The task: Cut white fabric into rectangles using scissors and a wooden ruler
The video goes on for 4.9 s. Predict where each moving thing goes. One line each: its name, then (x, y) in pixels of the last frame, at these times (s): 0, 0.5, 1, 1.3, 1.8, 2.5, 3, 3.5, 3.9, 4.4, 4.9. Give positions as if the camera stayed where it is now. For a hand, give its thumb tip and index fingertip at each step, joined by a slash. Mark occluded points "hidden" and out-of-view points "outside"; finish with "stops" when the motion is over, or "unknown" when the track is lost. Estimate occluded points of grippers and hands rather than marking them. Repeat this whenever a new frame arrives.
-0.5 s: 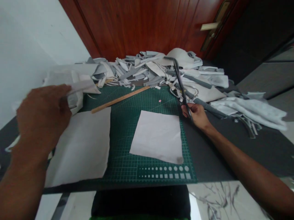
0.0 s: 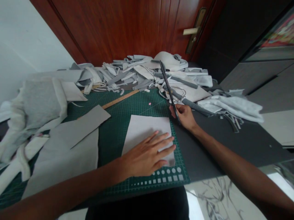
black scissors: (172, 98) (167, 103) (165, 102) (164, 104) (163, 100) (159, 105) (164, 104) (167, 104) (169, 102) stops
white fabric square: (147, 134) (147, 134) (147, 134) (153, 141) (137, 129) (134, 134) (136, 145) (134, 148) stops
wooden ruler: (119, 100) (119, 100) (119, 100) (119, 100) (119, 100) (119, 100) (119, 100) (114, 102) (113, 101) (133, 125) (134, 123)
left hand: (166, 161)/(175, 147) (166, 195)/(183, 185) (170, 212)/(183, 181) (155, 161)/(166, 148) (135, 137)/(138, 124) (127, 124)/(132, 116) (128, 132)/(129, 117) (110, 105)/(109, 104) (107, 101)/(114, 98) (133, 122)/(130, 126) (135, 124)/(135, 127)
right hand: (168, 107)/(178, 115) (165, 111)/(176, 116) (164, 112)/(175, 116) (164, 113)/(174, 117) (169, 111)/(176, 115) (168, 113)/(174, 116) (174, 110)/(181, 111) (177, 111)/(184, 108) (178, 110)/(185, 110) stops

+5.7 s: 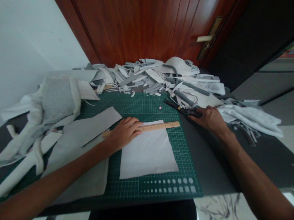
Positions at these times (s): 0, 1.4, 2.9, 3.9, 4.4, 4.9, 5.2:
black scissors: (181, 110) (192, 119) stops
wooden ruler: (143, 128) (138, 133) (141, 131) (142, 131) (140, 132) stops
left hand: (141, 131)/(143, 126) (132, 138)/(136, 133) (121, 135)/(123, 128) (122, 138)/(133, 135) stops
right hand: (190, 116)/(196, 116) (159, 130)/(155, 125) (169, 131)/(167, 129) (170, 130)/(167, 127) (164, 111)/(162, 111) (161, 108)/(161, 109) (161, 109)/(161, 111)

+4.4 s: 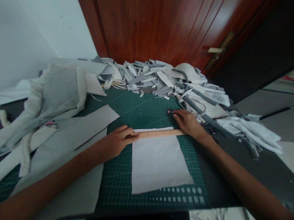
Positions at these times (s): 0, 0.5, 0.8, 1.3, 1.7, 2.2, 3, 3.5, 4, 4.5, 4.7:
small pink chalk: (169, 112) (168, 111) (168, 113) (168, 113) (168, 114) (168, 115) (167, 116) (167, 116) (162, 119) (134, 131) (135, 128)
left hand: (130, 139)/(141, 137) (129, 139)/(141, 137) (132, 141)/(143, 138) (132, 143)/(142, 139) (132, 148)/(144, 138) (127, 144)/(142, 139) (127, 143)/(142, 137) (129, 142)/(141, 138) (128, 143)/(141, 138) (133, 150)/(142, 138) (133, 153)/(142, 138)
right hand: (174, 115)/(171, 115) (169, 111)/(169, 112) (169, 113)/(169, 114) (169, 113)/(168, 114) (169, 114)/(169, 115) (168, 115)/(169, 116) (167, 116)/(168, 117) (167, 116)/(168, 117) (161, 119)/(163, 121) (134, 131)/(136, 133) (136, 128)/(138, 130)

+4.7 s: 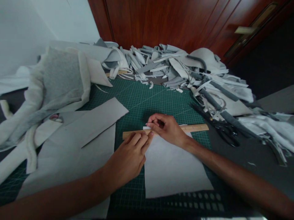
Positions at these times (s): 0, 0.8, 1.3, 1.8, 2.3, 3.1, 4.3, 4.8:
wooden ruler: (166, 131) (177, 123) (177, 123) (177, 124) (176, 125) (167, 132) (170, 132) (176, 132)
small pink chalk: (147, 124) (179, 114) (187, 108) (185, 110) (169, 125) (143, 128) (165, 127) (183, 126)
left hand: (144, 150)/(153, 135) (151, 151)/(156, 135) stops
right hand: (147, 124)/(149, 126) (180, 113)/(180, 118) (188, 107)/(186, 112) (187, 110)/(184, 114) (169, 124)/(170, 126) (144, 128)/(143, 131) (165, 126)/(165, 129) (185, 126)/(184, 128)

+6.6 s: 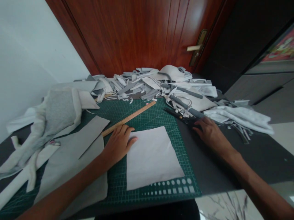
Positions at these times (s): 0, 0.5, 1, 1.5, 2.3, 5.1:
black scissors: (183, 119) (182, 120) (178, 109) (177, 125) (176, 134) (175, 137)
white fabric square: (152, 157) (146, 153) (132, 143) (127, 145) (133, 151) hidden
left hand: (135, 137)/(134, 132) (133, 134)/(135, 130) (122, 124)/(120, 120) (117, 124)/(113, 124) (125, 127)/(118, 134) unknown
right hand: (194, 127)/(193, 124) (195, 126)/(196, 121) (176, 122)/(180, 121) (174, 134)/(176, 128) (176, 142)/(181, 135) (176, 144)/(187, 137)

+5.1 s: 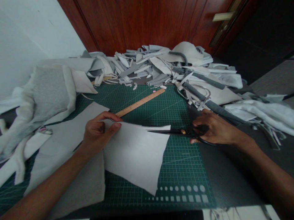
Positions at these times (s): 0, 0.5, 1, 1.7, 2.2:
white fabric square: hidden hidden (137, 155) (139, 156) (141, 159)

